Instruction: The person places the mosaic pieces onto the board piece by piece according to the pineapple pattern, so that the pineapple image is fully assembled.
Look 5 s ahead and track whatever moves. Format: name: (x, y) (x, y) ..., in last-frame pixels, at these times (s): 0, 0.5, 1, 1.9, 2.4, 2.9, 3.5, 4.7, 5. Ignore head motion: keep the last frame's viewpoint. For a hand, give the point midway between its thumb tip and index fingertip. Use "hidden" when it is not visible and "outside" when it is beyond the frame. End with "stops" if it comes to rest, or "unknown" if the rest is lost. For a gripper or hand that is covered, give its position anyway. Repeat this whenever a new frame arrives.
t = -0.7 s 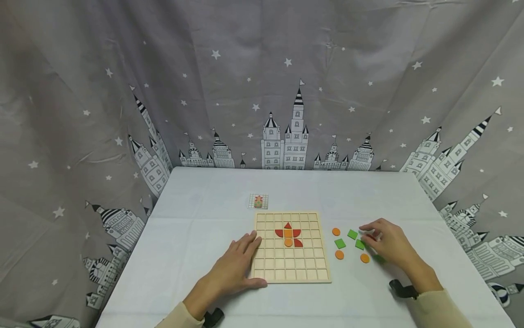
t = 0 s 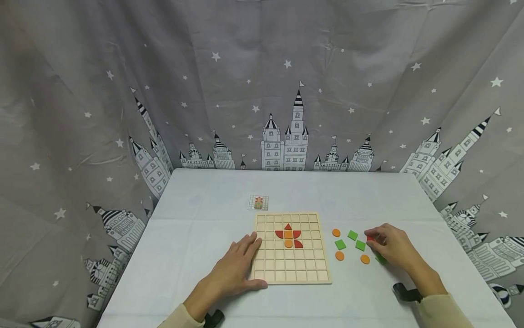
red quarter-circle mosaic piece: (370, 239) (370, 235) (356, 227) (309, 227) (294, 231) (287, 233) (279, 239) (279, 244) (279, 244)
right hand: (355, 240) (355, 236) (342, 228) (297, 229) (283, 230) (276, 230) (269, 238) (268, 245) (269, 245)

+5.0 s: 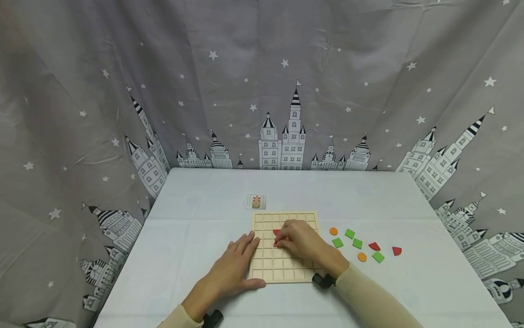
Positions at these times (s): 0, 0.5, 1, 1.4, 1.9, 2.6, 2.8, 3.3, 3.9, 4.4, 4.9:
green square mosaic piece: (350, 233) (350, 233) (350, 233) (350, 233) (349, 233) (340, 231) (331, 235) (307, 246) (291, 253) (287, 251) (286, 252)
right hand: (266, 244) (286, 237) (316, 234) (333, 235) (336, 236) (328, 232) (320, 235) (297, 247) (279, 256) (275, 256) (274, 255)

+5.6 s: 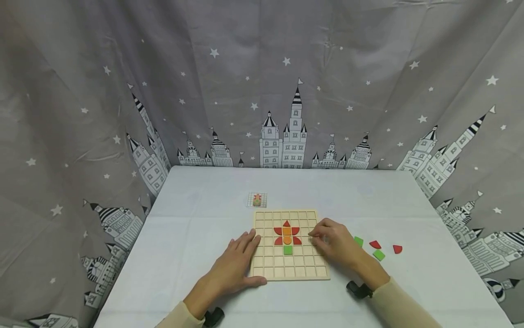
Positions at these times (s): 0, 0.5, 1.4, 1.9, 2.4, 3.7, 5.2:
orange round mosaic piece: (334, 229) (334, 229) (332, 232) (317, 241) (304, 251) (297, 250) (297, 250)
right hand: (301, 238) (320, 231) (319, 232) (306, 241) (293, 252) (291, 250) (324, 254)

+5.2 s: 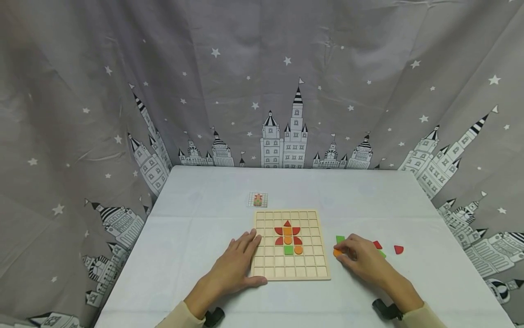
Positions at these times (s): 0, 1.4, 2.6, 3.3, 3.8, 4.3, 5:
orange round mosaic piece: (337, 252) (301, 249) (283, 251) (279, 249) stops
right hand: (325, 254) (290, 251) (272, 255) (269, 253) (272, 251) (293, 247) (339, 252)

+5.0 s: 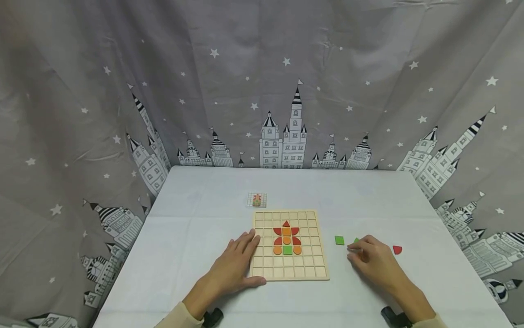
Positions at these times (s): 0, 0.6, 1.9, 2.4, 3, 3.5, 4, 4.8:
orange round mosaic piece: (362, 257) (362, 257) (328, 251) (302, 257) (292, 260) stops
right hand: (337, 252) (347, 257) (315, 252) (291, 259) (281, 263) (277, 262) (275, 262) (302, 247)

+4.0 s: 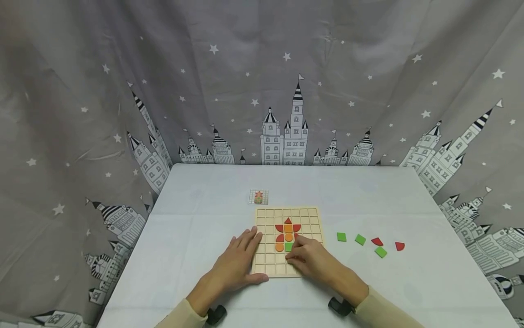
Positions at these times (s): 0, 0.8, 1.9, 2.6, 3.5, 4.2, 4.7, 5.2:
green square mosaic piece: (341, 237) hidden (341, 239) (338, 240) (316, 253) (302, 257) stops
right hand: (277, 259) (304, 244) (329, 240) (326, 241) (305, 254) (292, 260) stops

